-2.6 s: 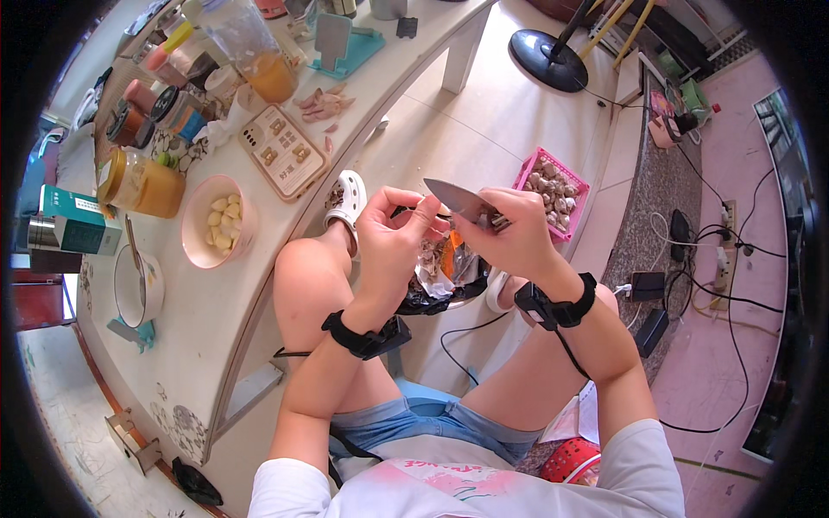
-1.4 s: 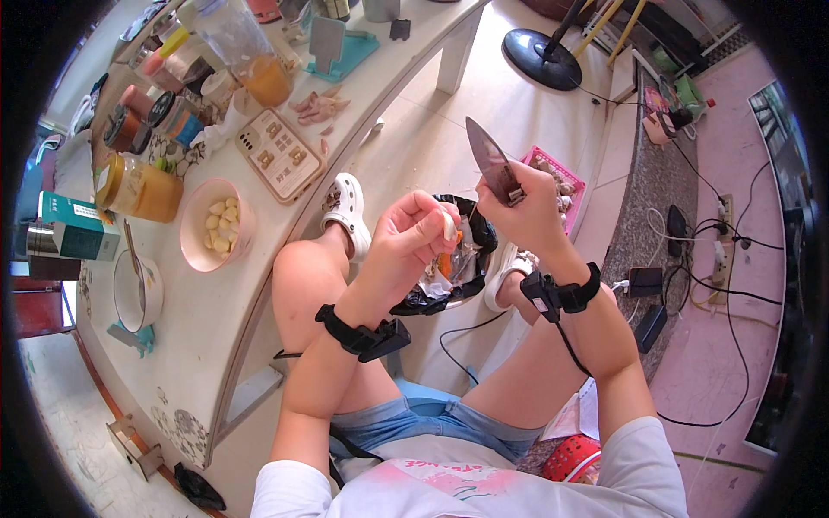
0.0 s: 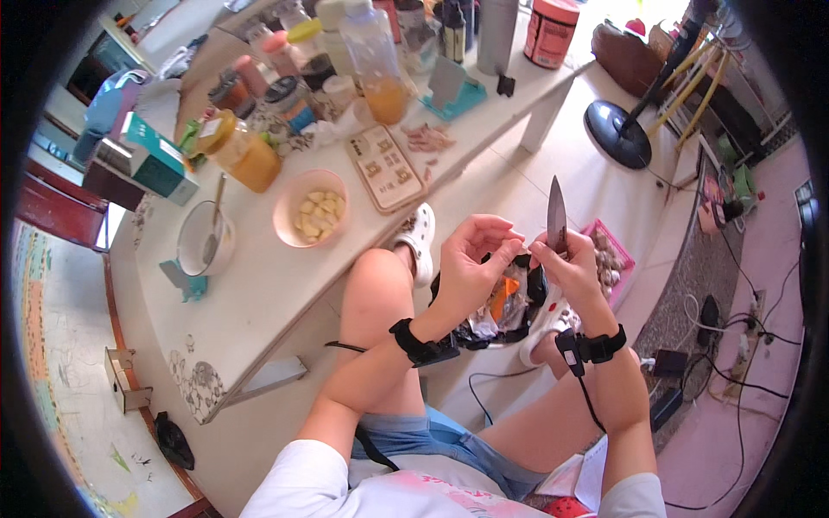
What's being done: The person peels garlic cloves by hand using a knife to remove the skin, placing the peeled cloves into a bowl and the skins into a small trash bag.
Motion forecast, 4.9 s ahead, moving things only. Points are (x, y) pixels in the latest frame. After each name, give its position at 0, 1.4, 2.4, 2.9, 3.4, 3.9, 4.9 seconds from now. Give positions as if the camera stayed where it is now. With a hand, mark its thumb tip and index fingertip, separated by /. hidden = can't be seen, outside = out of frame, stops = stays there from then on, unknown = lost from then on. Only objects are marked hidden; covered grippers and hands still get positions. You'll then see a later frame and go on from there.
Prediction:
paring knife with white handle: (557, 246) (573, 229) (564, 259) (578, 256) (576, 259) (552, 246) (512, 227)
stainless steel thermos: (114, 158) (114, 158) (135, 174) (122, 244) (123, 330) (146, 326) (140, 331)
round steel thermos lid: (87, 148) (87, 148) (97, 160) (77, 233) (65, 329) (79, 338) (69, 351)
left hand: (514, 244)/(508, 227) (107, 218)/(96, 223) (122, 150)/(107, 165) (105, 223)/(96, 229) (100, 313)/(92, 305) (119, 315)/(106, 304) (101, 313)/(77, 322)
right hand: (535, 244)/(533, 246) (556, 227)/(557, 222) (562, 249)/(555, 245) (569, 248)/(563, 253) (568, 249)/(558, 246) unknown

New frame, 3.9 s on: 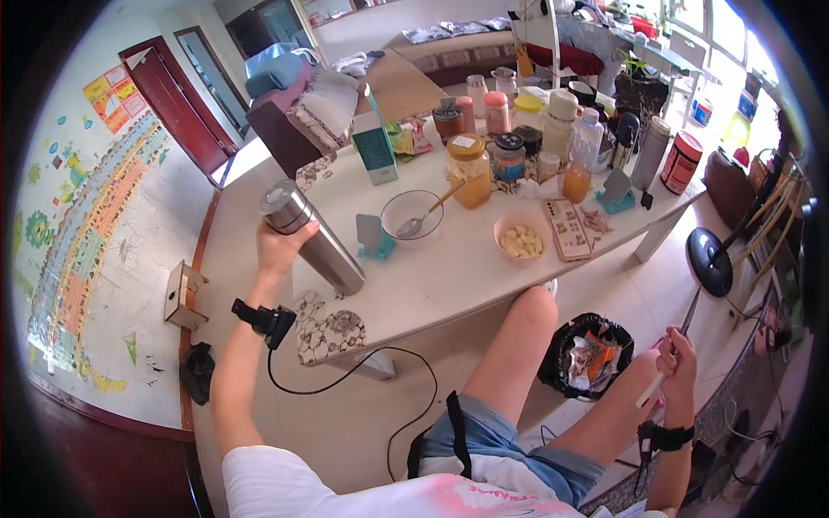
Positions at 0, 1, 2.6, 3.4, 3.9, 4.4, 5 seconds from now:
paring knife with white handle: (658, 316) (633, 302) (635, 310) (628, 314) (628, 313) (623, 311) (631, 308)
round steel thermos lid: (284, 206) (295, 202) (255, 177) (288, 285) (307, 278) hidden hidden
left hand: (314, 224)/(299, 207) (305, 209)/(278, 196) (255, 170)/(237, 173) (276, 264)/(284, 265) (314, 263)/(300, 273) (321, 256)/(318, 242) (277, 265)/(283, 274)

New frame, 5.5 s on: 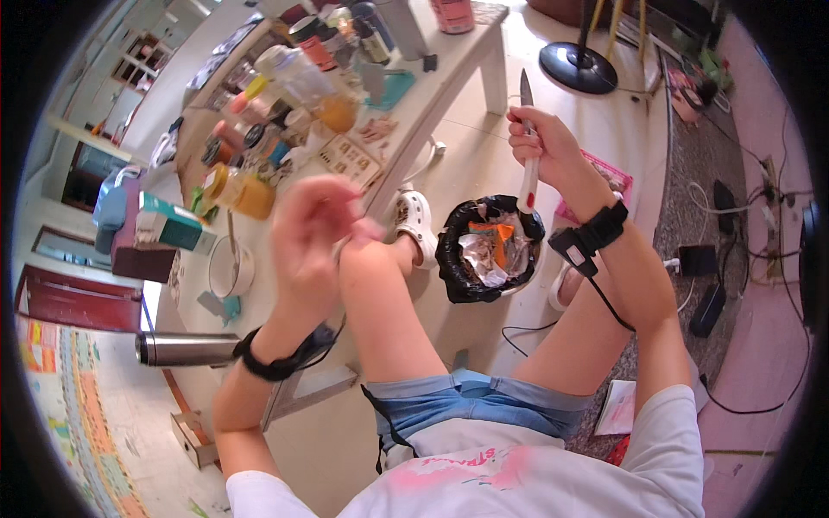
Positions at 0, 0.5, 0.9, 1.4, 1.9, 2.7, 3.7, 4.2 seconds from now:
paring knife with white handle: (530, 127) (574, 145) (542, 140) (519, 149) (525, 148) (538, 145) (524, 182) (528, 190)
garlic clove: hidden hidden hidden hidden hidden (483, 138) (502, 189) (506, 197)
left hand: (330, 214)/(350, 193) (516, 229)/(512, 200) (403, 127)/(404, 125) (384, 122)/(380, 124) (374, 133)/(369, 126) (463, 131)/(469, 123) (497, 190)/(503, 189) (499, 197)/(507, 201)
right hand: (516, 108)/(515, 117) (559, 137)/(557, 144) (525, 135)/(528, 141) (504, 150)/(506, 153) unknown

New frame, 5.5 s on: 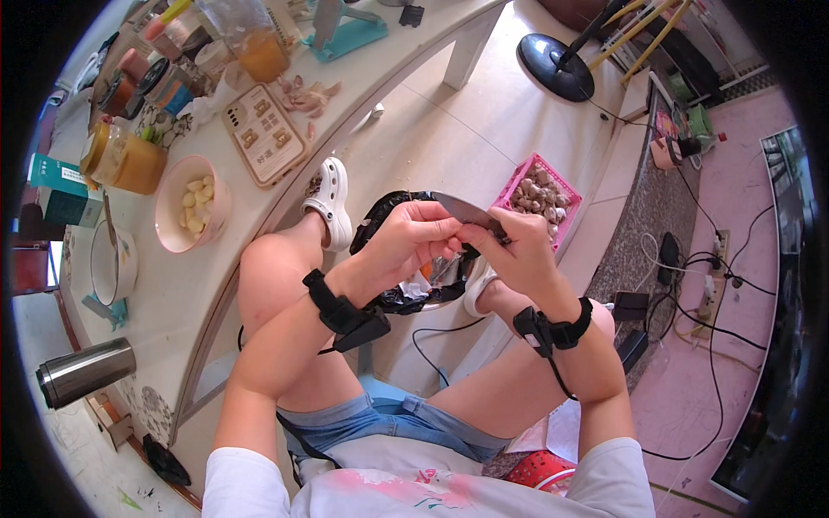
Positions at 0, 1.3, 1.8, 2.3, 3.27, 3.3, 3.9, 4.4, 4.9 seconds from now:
paring knife with white handle: (490, 223) (499, 216) (496, 214) (498, 212) (490, 219) (499, 210) (506, 210) (499, 205) (488, 211)
garlic clove: (462, 231) (467, 207) (463, 205) (466, 202) (454, 198) (458, 195) (465, 214) (467, 224) (471, 227)
left hand: (452, 221)/(467, 219) (456, 213)/(462, 203) (454, 212)/(461, 203) (454, 212)/(463, 199) (443, 208)/(455, 198) (442, 205)/(454, 195) (459, 222)/(465, 223) (458, 234)/(458, 235) (452, 237)/(453, 239)
right hand: (465, 231)/(477, 223) (471, 213)/(484, 209) (467, 211)/(482, 213) (468, 206)/(493, 212) (470, 224)/(471, 214) (477, 220)/(478, 209) (482, 208)/(481, 206) (478, 213)/(477, 217) (478, 219)/(469, 219)

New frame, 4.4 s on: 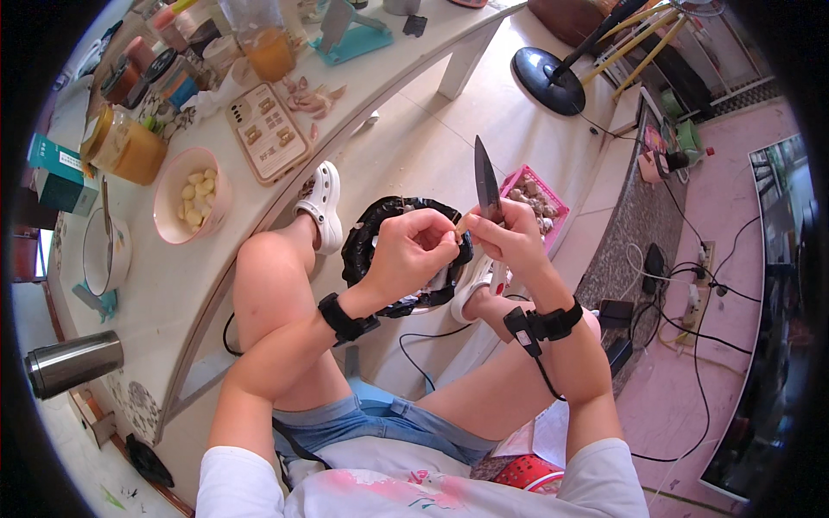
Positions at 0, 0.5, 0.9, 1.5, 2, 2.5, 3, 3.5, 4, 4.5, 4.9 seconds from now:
paring knife with white handle: (492, 211) (482, 216) (494, 207) (485, 206) (483, 207) (492, 205) (478, 207) (467, 199) (467, 190) (488, 188) (489, 187)
garlic clove: (461, 228) (466, 231) (473, 215) (459, 213) (456, 211) (464, 205) (454, 214) hidden hidden hidden hidden
left hand: (453, 237)/(452, 239) (447, 239)/(448, 242) (446, 251)/(436, 251) (455, 221)/(455, 216) (446, 224)/(443, 215) (440, 211)/(437, 207) (447, 219)/(448, 210) (196, 167)/(193, 155) (324, 110)/(320, 102) (341, 97)/(332, 92) (356, 75)/(340, 72)
right hand: (472, 218)/(471, 222) (473, 223)/(464, 224) (482, 208)/(472, 207) (467, 215)/(459, 204) (461, 212)/(454, 204) (474, 206)/(464, 197) (457, 208)/(456, 212) (455, 186)/(447, 201) (456, 185)/(447, 193) (473, 183)/(463, 191) (474, 181)/(464, 189)

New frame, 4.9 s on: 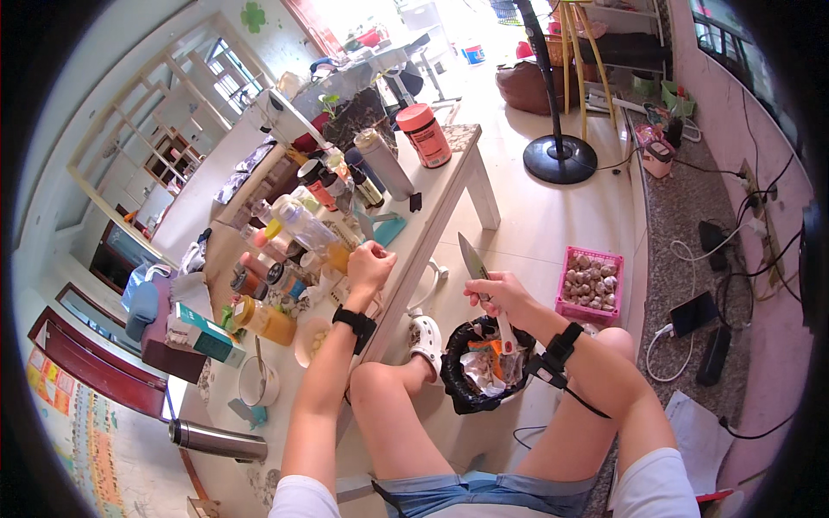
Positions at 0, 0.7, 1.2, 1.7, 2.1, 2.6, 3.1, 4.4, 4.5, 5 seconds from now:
paring knife with white handle: (483, 284) (501, 284) (488, 303) (490, 307) (493, 306) (483, 300) (482, 315) (489, 303) stops
garlic clove: hidden (472, 297) (468, 312) (471, 316) (471, 313) (468, 310) (465, 306) (466, 312) (467, 311) (471, 305)
left hand: (391, 254)/(383, 255) (459, 296)/(471, 293) (462, 312)/(469, 307) (467, 314)/(467, 313) (466, 313)/(468, 312) (466, 312)/(467, 308) (456, 303)/(466, 300) (461, 309)/(467, 312) (459, 311)/(469, 312) (465, 309)/(475, 308)
right hand: (469, 285)/(470, 293) (492, 290)/(495, 301) (470, 316)/(477, 307) (471, 321)/(482, 314) (470, 321)/(484, 313) (468, 313)/(474, 312) (464, 326)/(473, 320) (469, 313)/(483, 307) (469, 314)/(483, 308) (472, 308)/(479, 305)

